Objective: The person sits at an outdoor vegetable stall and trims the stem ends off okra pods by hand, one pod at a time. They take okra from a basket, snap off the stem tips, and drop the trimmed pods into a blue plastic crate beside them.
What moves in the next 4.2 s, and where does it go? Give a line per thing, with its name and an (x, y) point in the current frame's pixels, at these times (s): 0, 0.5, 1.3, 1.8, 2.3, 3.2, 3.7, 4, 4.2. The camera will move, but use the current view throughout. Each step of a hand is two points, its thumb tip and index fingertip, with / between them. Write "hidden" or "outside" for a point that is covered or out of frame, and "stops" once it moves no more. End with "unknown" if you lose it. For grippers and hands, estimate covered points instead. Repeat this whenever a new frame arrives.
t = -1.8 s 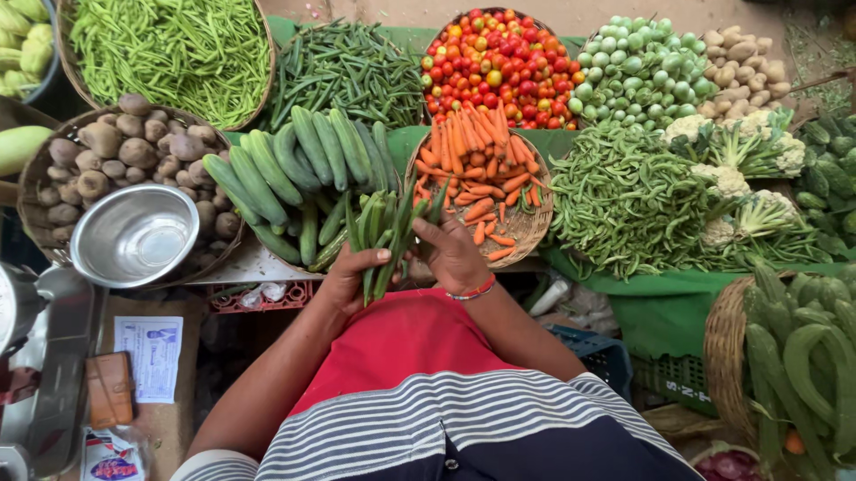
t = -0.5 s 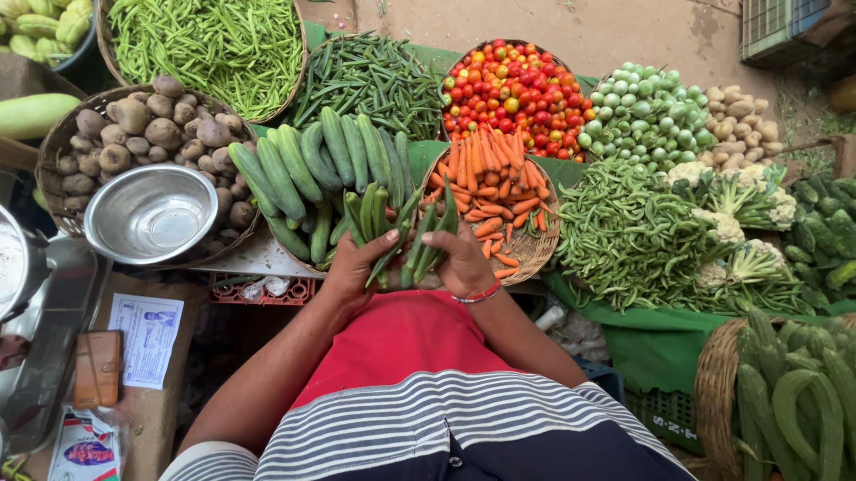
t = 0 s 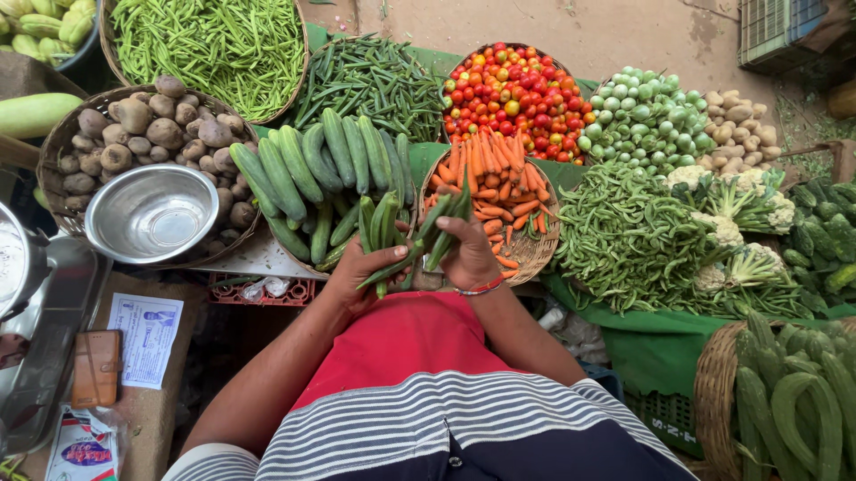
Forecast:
bunch of green okra pods: (405, 237) (398, 237) (397, 225) (416, 227) (417, 234) (416, 242) (422, 241) (415, 241) (408, 242)
left hand: (402, 252)/(404, 228) (398, 237)/(385, 212) (393, 228)/(394, 213) (407, 236)/(410, 222) (410, 247)/(412, 228) (400, 255)/(402, 222) (405, 260)/(410, 232) (391, 238)/(388, 210) (398, 234)/(394, 208)
right hand: (440, 223)/(439, 191) (415, 253)/(420, 209) (398, 256)/(416, 207) (426, 238)/(437, 191) (426, 244)/(431, 203) (431, 244)/(433, 201) (450, 232)/(451, 199) (445, 241)/(444, 199) (423, 249)/(424, 203)

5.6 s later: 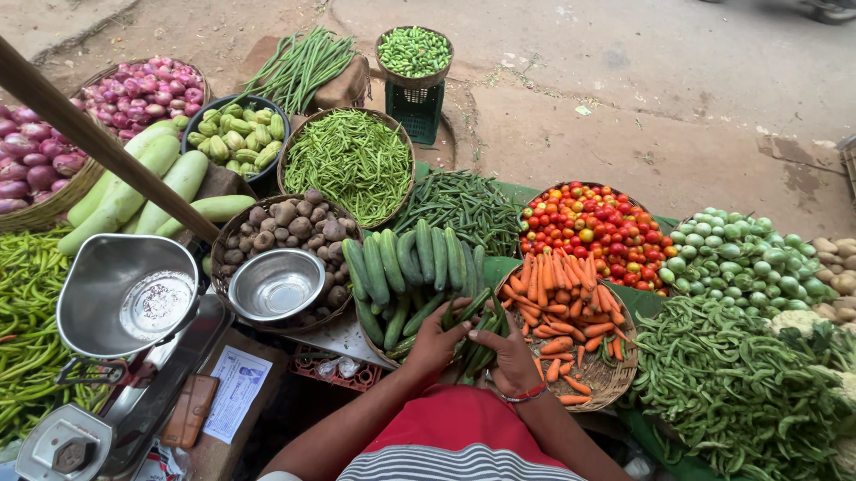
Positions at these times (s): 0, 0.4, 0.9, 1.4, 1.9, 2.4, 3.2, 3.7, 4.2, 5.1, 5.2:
bunch of green okra pods: (475, 334) (473, 334) (470, 336) (474, 336) (482, 337) (494, 327) (526, 289) hidden hidden hidden hidden
left hand: (469, 323)/(470, 299) (454, 312)/(449, 283) (440, 324)/(448, 280) (456, 329)/(448, 286) (481, 324)/(466, 295) (493, 340)/(486, 306) (463, 362)/(457, 333) (415, 374)/(410, 354) (431, 354)/(434, 341) (534, 427)/(540, 422) (545, 452)/(551, 447)
right hand: (476, 335)/(486, 303) (496, 330)/(503, 300) (507, 337)/(514, 307) (497, 343)/(502, 308) (477, 350)/(482, 314) (489, 343)/(494, 312) (524, 290)/(537, 271) (495, 214)/(508, 188) (516, 362)/(514, 350) outside outside

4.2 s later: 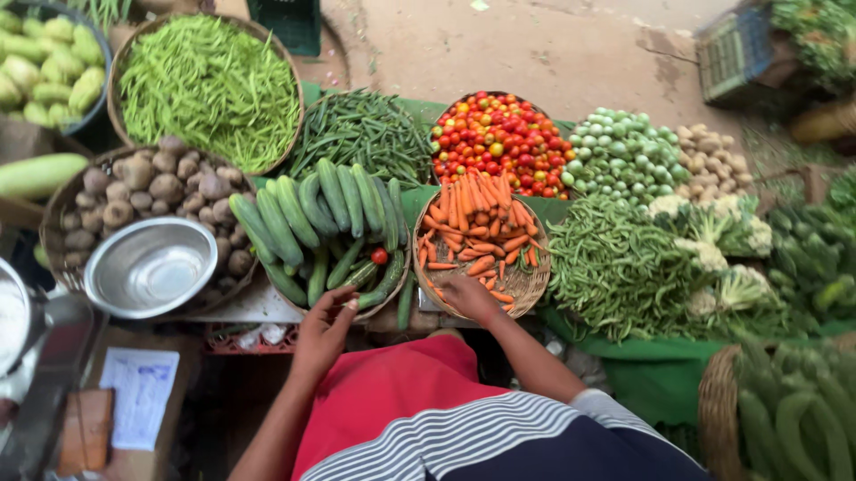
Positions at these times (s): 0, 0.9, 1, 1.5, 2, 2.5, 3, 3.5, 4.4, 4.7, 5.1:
left hand: (354, 305)/(354, 290) (465, 352)/(470, 344) (477, 371)/(481, 364) (499, 460)/(504, 449) outside outside/(520, 475) outside/(531, 479) (523, 477)/(521, 463) (522, 460)/(518, 445) (524, 462)/(520, 449) (540, 480)/(538, 465)
right hand: (440, 291)/(437, 280) (596, 463)/(608, 454) outside outside outside outside outside outside outside outside outside

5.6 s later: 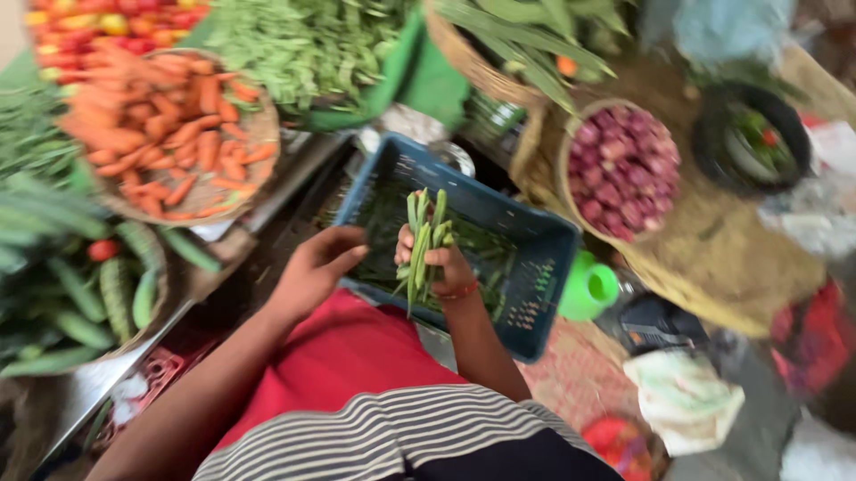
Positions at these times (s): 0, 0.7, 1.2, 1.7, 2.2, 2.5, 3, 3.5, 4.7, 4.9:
bunch of green okra pods: (423, 244) (159, 280) (70, 309) (42, 292) (35, 295) (25, 303) (13, 316) outside (24, 322) (16, 323)
single green okra pod: hidden hidden hidden hidden (54, 256) (60, 223) outside outside outside outside
left hand: (363, 250)/(366, 234) (142, 256)/(125, 221) (29, 279)/(18, 267) (8, 275)/outside outside outside outside outside outside outside
right hand: (429, 258)/(416, 200) (141, 303)/(128, 228) (9, 302)/(19, 294) outside/(5, 266) (46, 251)/(20, 250) (66, 232)/(43, 217) (25, 265)/outside outside outside outside

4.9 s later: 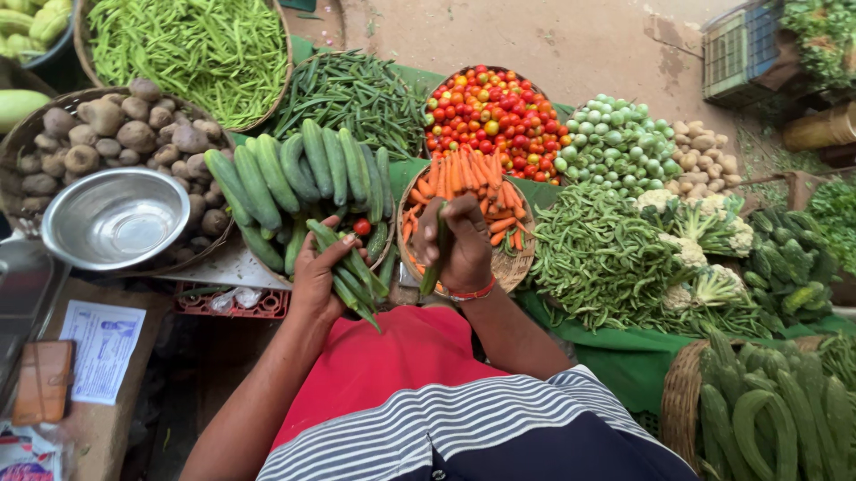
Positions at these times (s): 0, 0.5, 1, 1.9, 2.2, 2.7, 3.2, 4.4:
bunch of green okra pods: (346, 271) (354, 274) (370, 274) (376, 273) (380, 266) (384, 263) (410, 243) (396, 260)
single green okra pod: (436, 257) (399, 275) hidden hidden hidden hidden hidden hidden
left hand: (348, 240)/(335, 219) (323, 233)/(344, 220) (322, 231)/(360, 221) (370, 244)/(363, 245) (373, 241)/(365, 238) (367, 236)/(363, 209) (401, 262)/(385, 242) (369, 242)/(368, 243)
right hand: (460, 214)/(451, 215) (392, 245)/(377, 233) (366, 294)/(377, 230) (385, 254)/(373, 223) (388, 259)/(378, 221) (386, 285)/(381, 215) (407, 254)/(419, 196) (396, 284)/(394, 223)

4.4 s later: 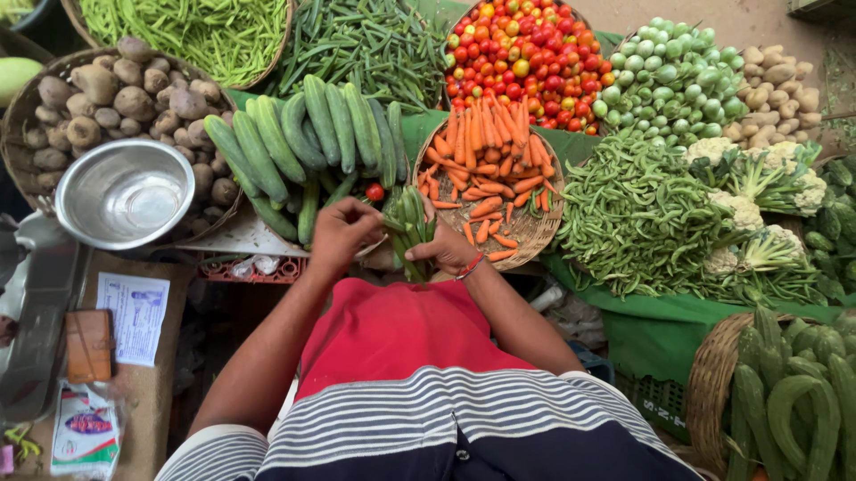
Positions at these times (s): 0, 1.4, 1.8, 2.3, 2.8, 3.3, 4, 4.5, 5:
bunch of green okra pods: (409, 230) (418, 200) (416, 103) hidden hidden hidden hidden hidden hidden
left hand: (379, 213)/(378, 213) (390, 202)/(385, 185) (287, 282)/(291, 276) (295, 274)/(297, 268) (344, 235)/(351, 227) (453, 286)/(456, 286) (457, 385)/(462, 375) (465, 418)/(467, 406) (508, 433)/(511, 424)
right hand: (409, 257)/(407, 188) (406, 185)/(413, 166) (406, 67)/(434, 51) (428, 74)/(421, 74) (436, 250)/(434, 237) (566, 380)/(574, 369) (522, 439)/(532, 434) (507, 437)/(537, 440) (531, 445)/(554, 433)

